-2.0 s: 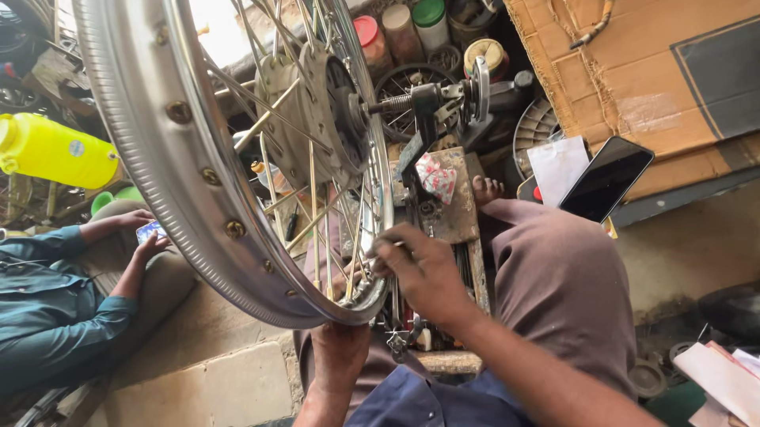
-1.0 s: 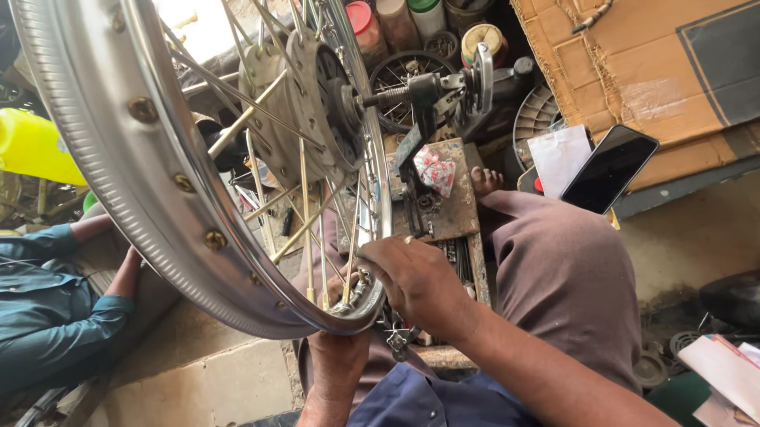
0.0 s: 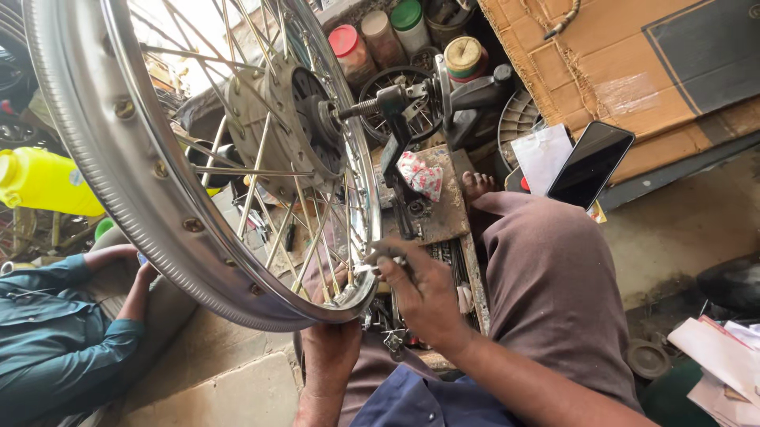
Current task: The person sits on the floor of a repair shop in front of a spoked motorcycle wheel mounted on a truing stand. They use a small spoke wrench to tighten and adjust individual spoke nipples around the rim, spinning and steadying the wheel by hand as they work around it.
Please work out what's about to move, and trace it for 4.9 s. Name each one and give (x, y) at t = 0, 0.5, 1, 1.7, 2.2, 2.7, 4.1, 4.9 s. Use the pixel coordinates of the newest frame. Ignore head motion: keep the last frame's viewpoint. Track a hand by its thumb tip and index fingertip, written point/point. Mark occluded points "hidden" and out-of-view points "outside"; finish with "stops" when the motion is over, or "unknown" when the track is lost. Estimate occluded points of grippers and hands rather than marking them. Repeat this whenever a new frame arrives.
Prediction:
small metal spoke wrench: (380, 266) (362, 284) (368, 225) (355, 258) (394, 245) (372, 284) (376, 251) (362, 260)
right hand: (381, 264)/(374, 250) (365, 297)/(354, 258) (365, 209)/(362, 208) (365, 259)/(362, 251) (417, 226)/(407, 217) (376, 302)/(365, 278) (374, 258)/(365, 247) (377, 255)/(373, 248)

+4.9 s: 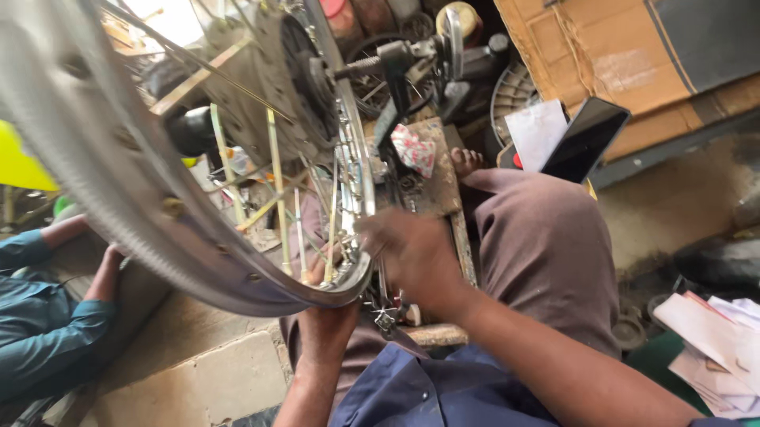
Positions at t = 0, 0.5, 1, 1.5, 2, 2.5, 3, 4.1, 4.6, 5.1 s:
spoked chrome motorcycle wheel: (220, 113) (228, 116) (211, 111) (213, 119) (212, 120) (220, 100) (208, 121) (215, 112) (210, 99) (212, 124)
small metal spoke wrench: (360, 235) (375, 239) (393, 220) (362, 248) (354, 255) (390, 210) (357, 230) (365, 223) stops
left hand: (365, 275)/(345, 248) (365, 261)/(353, 236) (351, 278)/(338, 253) (356, 281)/(343, 255) (360, 284)/(338, 259) (327, 284)/(327, 263) (345, 283)/(332, 256) (335, 281)/(332, 260) (312, 294)/(316, 280) (312, 303)/(314, 295)
right hand: (376, 230)/(372, 223) (401, 227)/(393, 217) (414, 208)/(406, 194) (378, 262)/(376, 247) (375, 279)/(362, 261) (411, 175)/(405, 169) (356, 234)/(359, 231) (361, 201)/(350, 188) (369, 206)/(363, 201) (367, 195)/(359, 198)

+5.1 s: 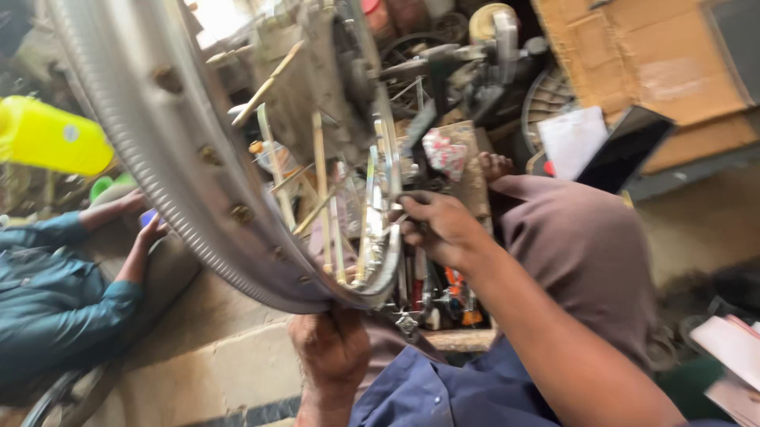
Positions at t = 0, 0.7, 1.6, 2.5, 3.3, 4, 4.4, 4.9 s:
spoked chrome motorcycle wheel: (255, 119) (259, 108) (266, 102) (262, 102) (266, 104) (267, 113) (261, 99) (255, 102)
small metal spoke wrench: (399, 219) (395, 249) (393, 232) (405, 229) (423, 200) (401, 215) (423, 214) (380, 222)
left hand: (340, 298)/(342, 290) (364, 279)/(367, 258) (375, 279)/(358, 249) (381, 276)/(370, 243) (381, 278)/(364, 247) (386, 284)/(372, 253) (374, 282)/(362, 253) (379, 280)/(364, 254)
right hand: (398, 195)/(389, 197) (403, 261)/(396, 245) (386, 229)/(388, 215) (412, 222)/(407, 210) (431, 178)/(429, 170) (402, 197)/(394, 190) (451, 193)/(442, 184) (384, 226)/(384, 215)

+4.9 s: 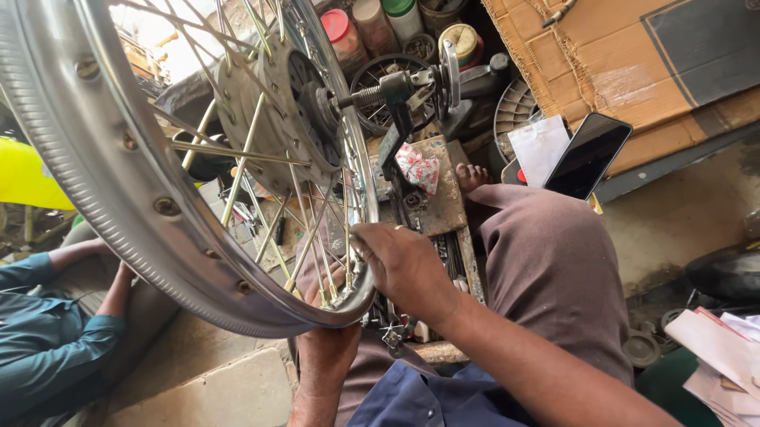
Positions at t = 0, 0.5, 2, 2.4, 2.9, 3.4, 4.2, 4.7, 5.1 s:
spoked chrome motorcycle wheel: (226, 130) (222, 128) (218, 146) (225, 132) (218, 148) (221, 136) (233, 132) (228, 145) (223, 162)
small metal spoke wrench: (355, 240) (398, 222) (369, 251) (383, 228) (379, 239) (372, 254) (387, 234) (351, 255) (381, 242)
left hand: (361, 298)/(343, 272) (329, 319)/(326, 292) (317, 321)/(320, 315) (302, 315)/(307, 313) (305, 322)/(309, 316) (314, 315)/(323, 308) (332, 314)/(336, 304) (350, 307)/(341, 280) (360, 313)/(339, 288)
right hand: (360, 244)/(359, 232) (415, 206)/(406, 198) (374, 222)/(362, 214) (395, 205)/(386, 198) (380, 218)/(375, 216) (384, 248)/(375, 237) (393, 213)/(392, 206) (352, 258)/(352, 243) (378, 224)/(371, 222)

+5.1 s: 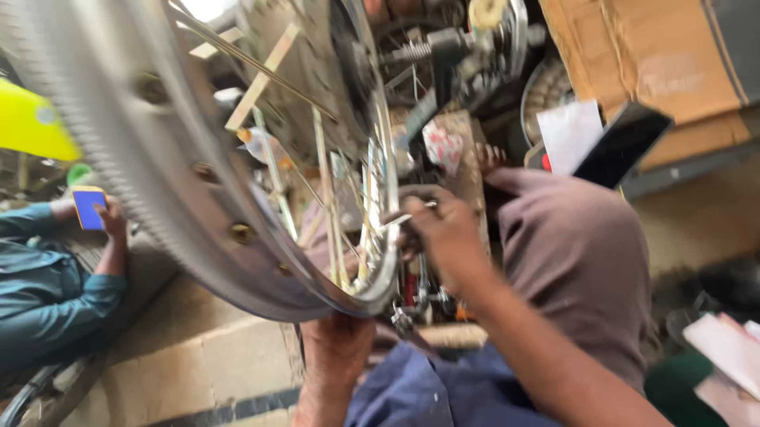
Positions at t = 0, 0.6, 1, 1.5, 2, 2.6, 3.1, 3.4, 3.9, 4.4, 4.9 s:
spoked chrome motorcycle wheel: (237, 119) (250, 90) (254, 99) (247, 98) (255, 84) (256, 94) (259, 95) (260, 98) (247, 109) (267, 97) (262, 96)
small metal spoke wrench: (400, 219) (395, 237) (394, 232) (393, 218) (395, 226) (419, 192) (404, 219) (402, 228) (391, 224) (398, 225) (396, 206)
left hand: (372, 291)/(352, 264) (356, 282)/(358, 250) (360, 281)/(361, 250) (357, 292)/(357, 262) (359, 282)/(357, 249) (375, 277)/(360, 245) (372, 274)/(364, 245) (377, 277)/(364, 242) (363, 291)/(358, 259) (378, 268)/(367, 235) (363, 279)/(361, 252)
right hand: (400, 201)/(391, 197) (403, 230)/(400, 215) (414, 225)/(402, 207) (399, 195)/(387, 182) (404, 215)/(396, 205) (425, 173)/(418, 169) (420, 211)/(411, 192) (412, 221)/(398, 204) (396, 200)/(385, 187) (419, 216)/(410, 207) (413, 176)/(407, 170)

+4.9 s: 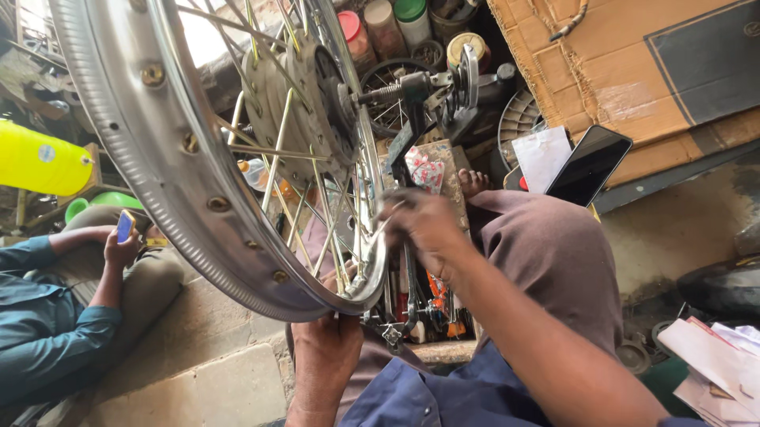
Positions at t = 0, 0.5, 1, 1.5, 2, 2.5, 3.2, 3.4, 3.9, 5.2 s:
spoked chrome motorcycle wheel: (255, 130) (255, 132) (260, 128) (254, 133) (254, 128) (245, 159) (274, 139) (298, 103) (357, 88) (312, 132)
small metal spoke wrench: (382, 228) (360, 238) (405, 218) (374, 255) (405, 212) (365, 245) (458, 195) (450, 192) (443, 185) (422, 189)
left hand: (351, 297)/(349, 271) (342, 300)/(349, 282) (338, 297)/(335, 285) (331, 303)/(338, 284) (308, 308)/(315, 306) (312, 309)/(322, 305) (226, 131)/(243, 175) (328, 261)/(321, 265) (364, 298)/(345, 280) (362, 284)/(353, 273)
right hand: (397, 199)/(391, 194) (363, 241)/(364, 227) (421, 201)/(414, 195) (393, 247)/(386, 231) (419, 190)/(410, 190) (368, 235)/(370, 232) (461, 172)/(460, 164) (454, 171)/(451, 164) (427, 181)/(426, 173) (422, 189)/(421, 183)

